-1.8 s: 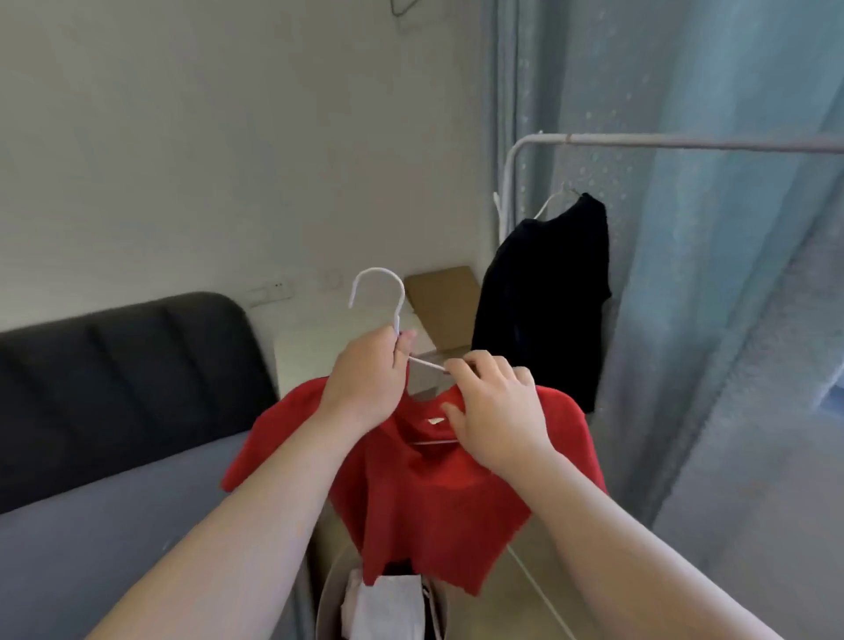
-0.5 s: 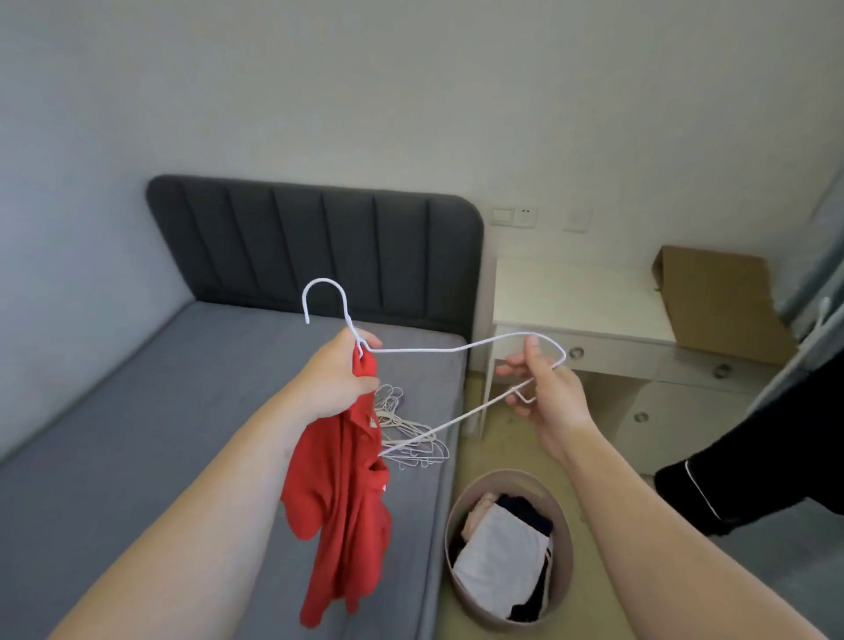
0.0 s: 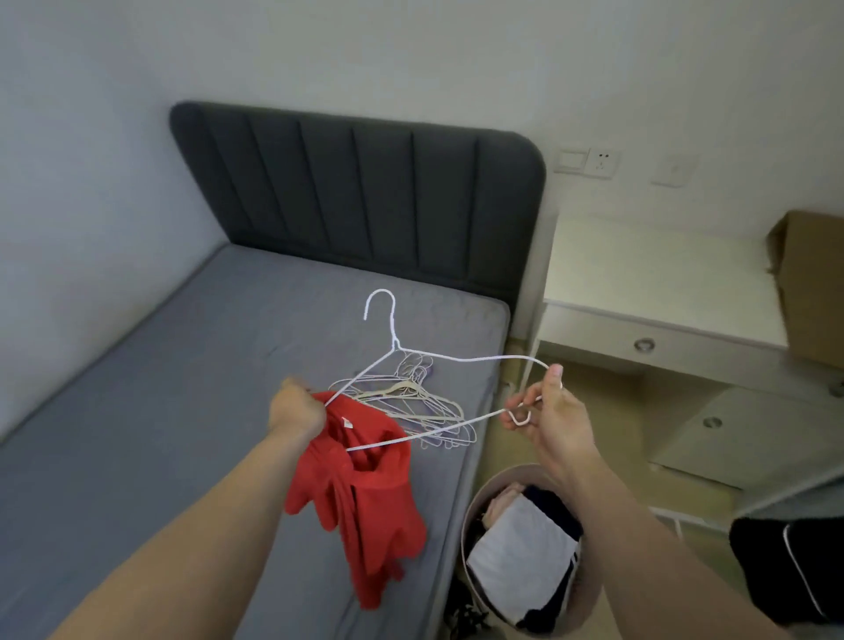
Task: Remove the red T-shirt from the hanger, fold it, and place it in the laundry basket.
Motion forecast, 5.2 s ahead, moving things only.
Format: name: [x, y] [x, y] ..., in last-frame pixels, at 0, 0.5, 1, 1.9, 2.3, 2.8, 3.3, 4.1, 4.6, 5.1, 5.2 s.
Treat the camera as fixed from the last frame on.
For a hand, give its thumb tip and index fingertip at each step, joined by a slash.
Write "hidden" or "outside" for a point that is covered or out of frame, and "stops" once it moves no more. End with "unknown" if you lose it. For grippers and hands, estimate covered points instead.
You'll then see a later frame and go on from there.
red polo T-shirt: [363, 495] [366, 449] [360, 421] [286, 472] [137, 630] outside outside outside [293, 594] [302, 585] [301, 582]
white wire hanger: [411, 376] [440, 375] [422, 385] [417, 398] stops
left hand: [308, 406]/[304, 393] [321, 412]/[316, 407] [310, 413]/[314, 400] [175, 445]/[198, 399] outside outside outside outside [179, 562]/[169, 557] [203, 530]/[182, 550] [215, 533]/[195, 527]
right hand: [553, 366]/[528, 403] [494, 354]/[475, 364] [439, 356]/[428, 374] [343, 434]/[340, 426] [262, 485]/[253, 507] outside/[204, 556] [316, 551]/[313, 566] [324, 624]/[327, 613] [317, 474]/[338, 469] [337, 471]/[347, 467] [336, 469]/[349, 463]

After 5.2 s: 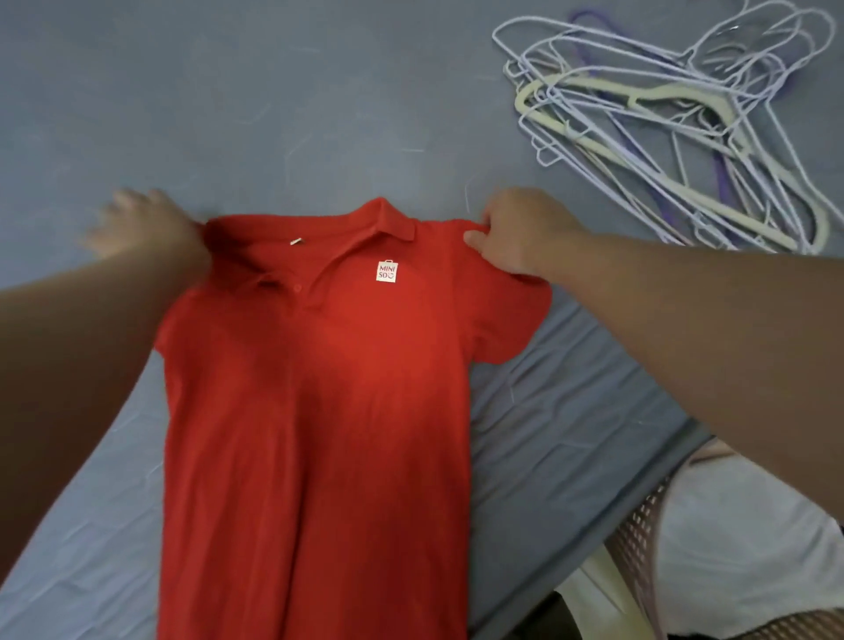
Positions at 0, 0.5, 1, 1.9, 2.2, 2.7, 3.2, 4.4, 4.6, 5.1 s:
red polo T-shirt: [323, 416] [393, 432] [401, 426] [414, 453] [409, 451] [330, 465] [318, 450] [317, 457] [302, 467] [327, 439]
left hand: [185, 247]/[148, 217] [442, 245]/[461, 231] [440, 245]/[457, 215] [490, 242]/[496, 238] [411, 202]/[412, 184] [153, 332]/[134, 314] [119, 312]/[148, 331] [86, 336]/[83, 328] [163, 319]/[154, 299] [238, 308]/[219, 231]
right hand: [461, 234]/[491, 235] [506, 297]/[523, 290] [525, 299]/[519, 287] [574, 325]/[591, 322] [460, 319]/[484, 277] [278, 362]/[268, 323] [251, 363]/[231, 317] [252, 382]/[237, 314] [255, 368]/[239, 324] [424, 274]/[436, 196]

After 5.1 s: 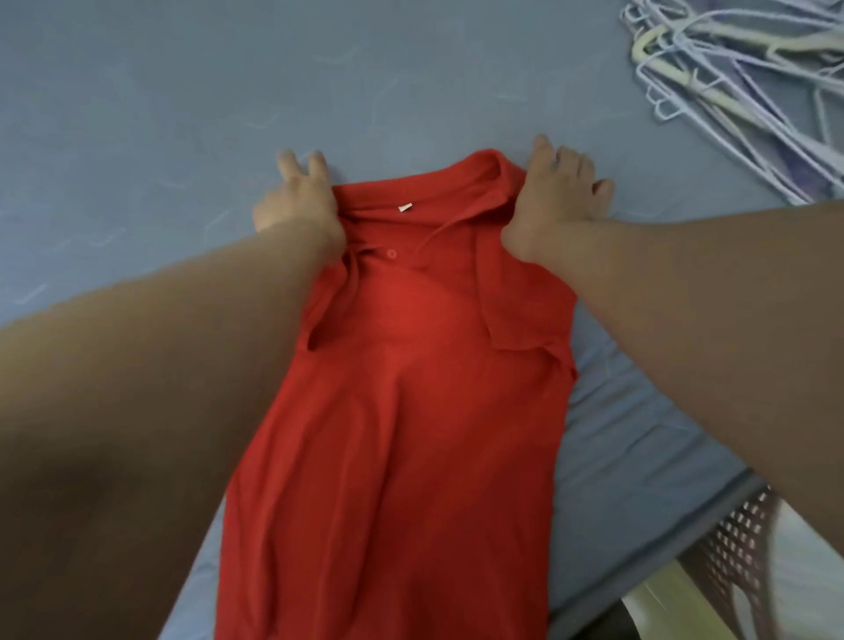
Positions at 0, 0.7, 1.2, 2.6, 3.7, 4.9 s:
red polo T-shirt: [402, 396] [411, 339] [392, 452] [366, 401] [510, 443] [528, 490]
left hand: [321, 250]/[309, 166] [285, 145]/[275, 131] [263, 369]/[260, 326] [591, 406]/[556, 366] [457, 343]/[451, 339] [502, 489]/[512, 490]
right hand: [523, 227]/[547, 141] [584, 127]/[584, 74] [504, 467]/[487, 411] [483, 554]/[508, 541] [485, 561]/[497, 496] [610, 558]/[617, 529]

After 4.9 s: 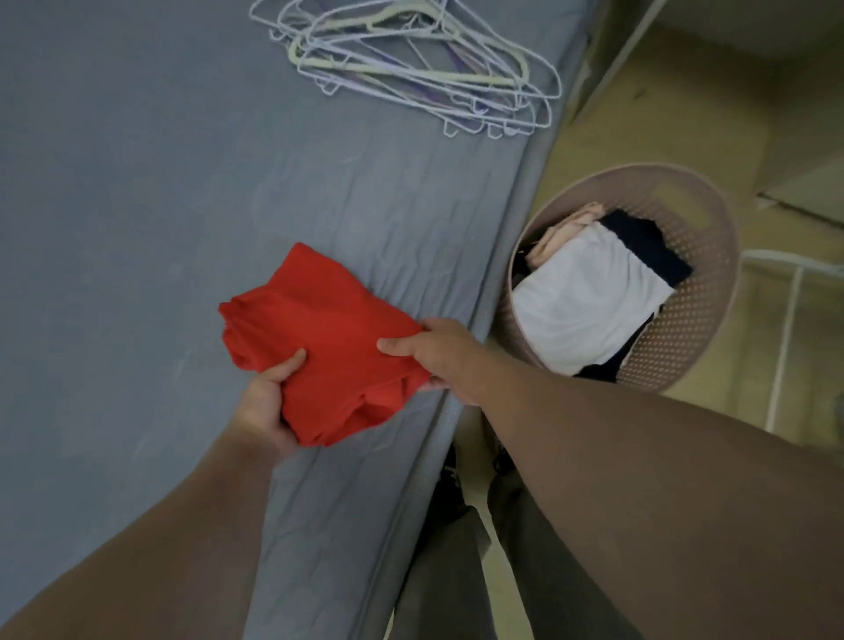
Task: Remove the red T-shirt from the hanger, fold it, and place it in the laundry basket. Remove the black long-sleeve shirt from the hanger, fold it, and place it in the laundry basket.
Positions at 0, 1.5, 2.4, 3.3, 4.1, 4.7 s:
red polo T-shirt: [327, 346] [655, 289] [618, 298] [680, 329] stops
left hand: [317, 356]/[331, 357] [598, 278]/[618, 226] [589, 303]/[647, 244] unknown
right hand: [372, 347]/[394, 340] [676, 367]/[672, 346] [630, 326]/[659, 277] unknown

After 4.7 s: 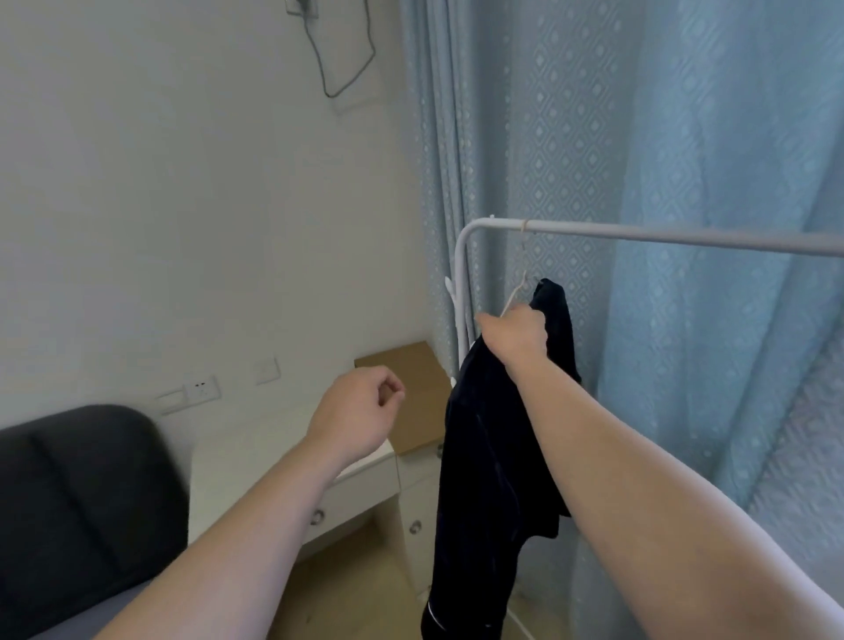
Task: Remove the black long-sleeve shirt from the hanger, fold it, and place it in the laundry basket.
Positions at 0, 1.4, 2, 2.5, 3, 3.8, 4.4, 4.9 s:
black long-sleeve shirt: [494, 455] outside outside outside hidden hidden outside outside
pale pink wire hanger: [517, 290] [267, 585] outside hidden hidden outside outside outside
left hand: [398, 389]/[403, 397] outside unknown
right hand: [479, 313]/[502, 318] outside unknown

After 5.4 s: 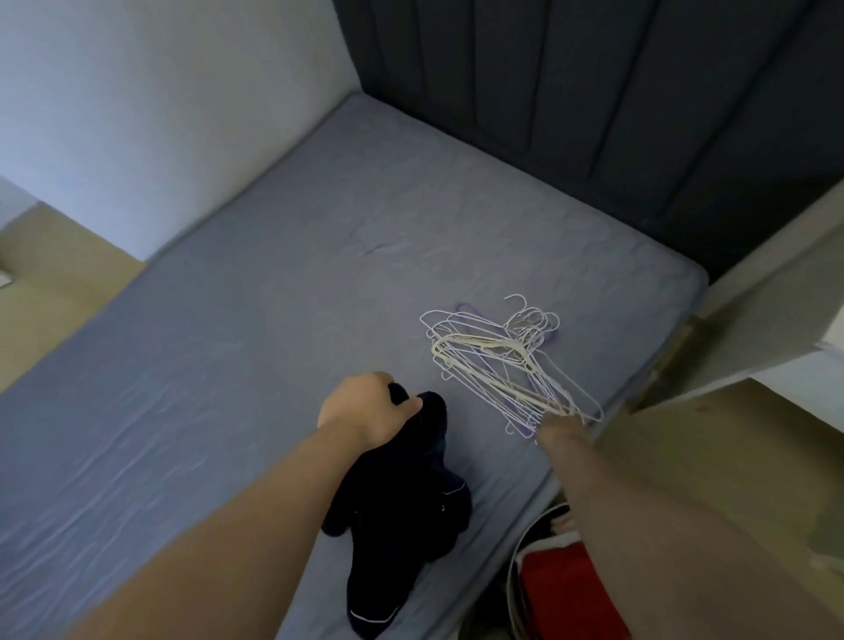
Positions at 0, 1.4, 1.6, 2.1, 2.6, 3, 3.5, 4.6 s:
black long-sleeve shirt: [398, 501] outside outside outside outside outside outside [295, 566]
pale pink wire hanger: [527, 376] hidden hidden hidden hidden hidden hidden [472, 435]
right hand: [547, 421]/[556, 427] outside outside unknown

